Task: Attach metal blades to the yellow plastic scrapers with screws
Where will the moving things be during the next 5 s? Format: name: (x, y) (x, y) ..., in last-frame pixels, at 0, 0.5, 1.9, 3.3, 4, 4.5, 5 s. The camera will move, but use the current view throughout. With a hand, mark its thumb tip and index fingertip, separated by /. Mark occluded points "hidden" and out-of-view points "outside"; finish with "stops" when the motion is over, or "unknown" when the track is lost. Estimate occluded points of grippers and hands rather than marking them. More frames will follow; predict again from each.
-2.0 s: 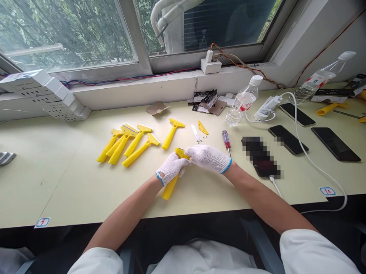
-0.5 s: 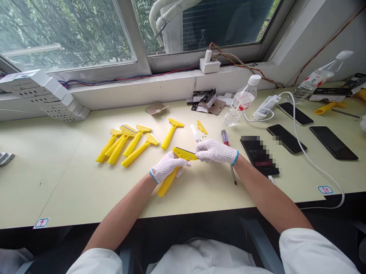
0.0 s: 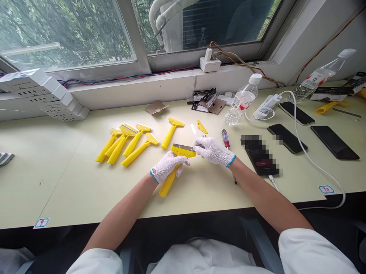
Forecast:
yellow plastic scraper: (174, 170) (175, 171) (172, 169) (175, 171) (181, 156) (176, 151) (174, 137)
thin metal blade: (184, 147) (203, 130) hidden hidden hidden hidden hidden
yellow plastic clamp plate: hidden hidden (195, 133) (209, 127) stops
left hand: (188, 159)/(188, 166) (189, 159)/(189, 164) (186, 159)/(184, 166) (192, 161)/(184, 167) (182, 164)/(186, 143) (185, 172)/(191, 163) (167, 139)/(164, 132)
right hand: (195, 147)/(197, 151) (212, 135)/(211, 140) (201, 136)/(204, 142) (194, 152)/(189, 153) (210, 139)/(207, 136) (204, 139)/(204, 135) (214, 131)/(216, 129)

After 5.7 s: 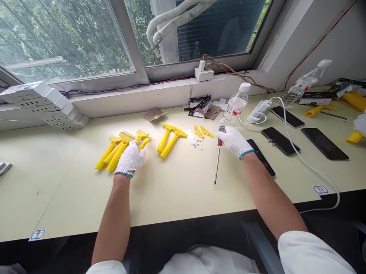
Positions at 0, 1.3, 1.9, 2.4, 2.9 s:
yellow plastic scraper: (137, 151) (178, 170) (178, 173) stops
red-handled screwdriver: (220, 148) (213, 135) (192, 131) (196, 134) (197, 135)
thin metal blade: hidden (185, 148) (189, 155) (190, 156) (191, 157)
left hand: (141, 151)/(138, 145) (186, 159)/(186, 152) (187, 163)/(189, 158) (187, 166)/(189, 161) (188, 166)/(190, 161)
right hand: (215, 134)/(222, 138) (225, 124)/(229, 124) (193, 109)/(202, 116) (196, 109)/(212, 121) (200, 121)/(204, 120)

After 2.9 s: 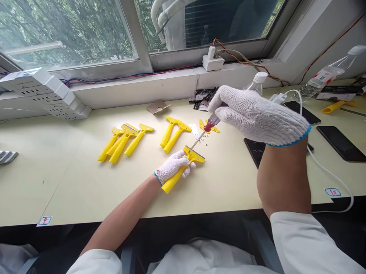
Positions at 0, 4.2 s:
right hand: (209, 115)/(215, 113) (208, 107)/(210, 111)

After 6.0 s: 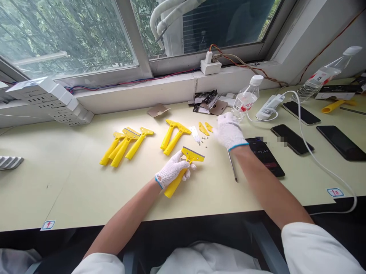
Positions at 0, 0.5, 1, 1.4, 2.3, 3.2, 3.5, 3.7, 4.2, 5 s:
yellow plastic scraper: (181, 174) (180, 176) (180, 175) (182, 176) (179, 177) (179, 181) (176, 182) (174, 184) (175, 176) (176, 175)
thin metal blade: (194, 152) (198, 157) (196, 155) (195, 155) hidden hidden hidden hidden (190, 154) (183, 151)
left hand: (192, 166)/(194, 156) (193, 169)/(197, 153) (193, 162)/(191, 160) (194, 163)/(191, 159) (194, 164)/(187, 157) (196, 170)/(195, 169) (191, 175)/(194, 178) (191, 175)/(196, 180) (190, 164)/(192, 170) (189, 160)/(186, 167)

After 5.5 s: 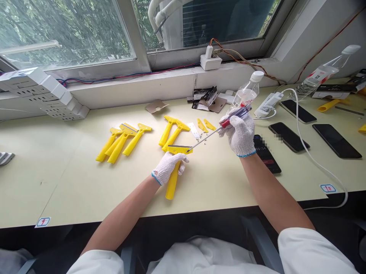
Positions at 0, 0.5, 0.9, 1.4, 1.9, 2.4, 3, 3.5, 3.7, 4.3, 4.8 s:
red-handled screwdriver: (220, 128) (220, 129) (220, 130) (219, 134) (204, 131) (204, 129) (204, 128) (209, 126) (206, 128) stops
right hand: (230, 116)/(231, 115) (230, 120)/(231, 116) (231, 122)/(232, 117) (228, 129)/(230, 119) (210, 105)/(218, 116) (212, 116)/(212, 115) (210, 114)/(212, 115) (209, 104)/(214, 107) (215, 114)/(207, 113) (208, 111)/(206, 110) (209, 114)/(208, 112)

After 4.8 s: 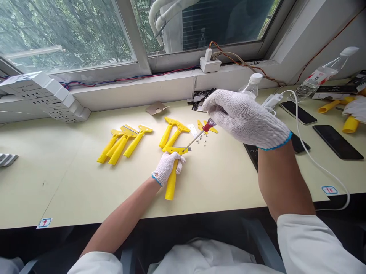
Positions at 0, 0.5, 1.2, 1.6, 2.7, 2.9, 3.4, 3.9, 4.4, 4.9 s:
yellow plastic scraper: (173, 173) (172, 173) (172, 172) (171, 172) (172, 173) (173, 173) (174, 173) (170, 168) (137, 154) (140, 154)
red-handled screwdriver: (204, 130) (204, 130) (205, 123) (224, 143) (225, 150) stops
thin metal blade: (184, 149) (185, 148) (187, 148) (188, 148) (193, 130) (193, 132) hidden hidden hidden hidden
left hand: (182, 157)/(183, 162) (180, 157)/(182, 161) (180, 155)/(182, 160) (179, 156)/(182, 160) (181, 155)/(182, 161) (181, 156)/(183, 162) (183, 158)/(185, 162) (177, 152)/(179, 157) (133, 136)/(133, 134) (137, 137)/(137, 135)
right hand: (208, 116)/(206, 114) (210, 118)/(208, 115) (217, 110)/(218, 93) (223, 125)/(220, 125) (199, 137)/(202, 138) (197, 138)/(197, 141) (187, 147)/(183, 150) (191, 138)/(189, 143) (176, 168)/(171, 157) (158, 179)/(155, 164)

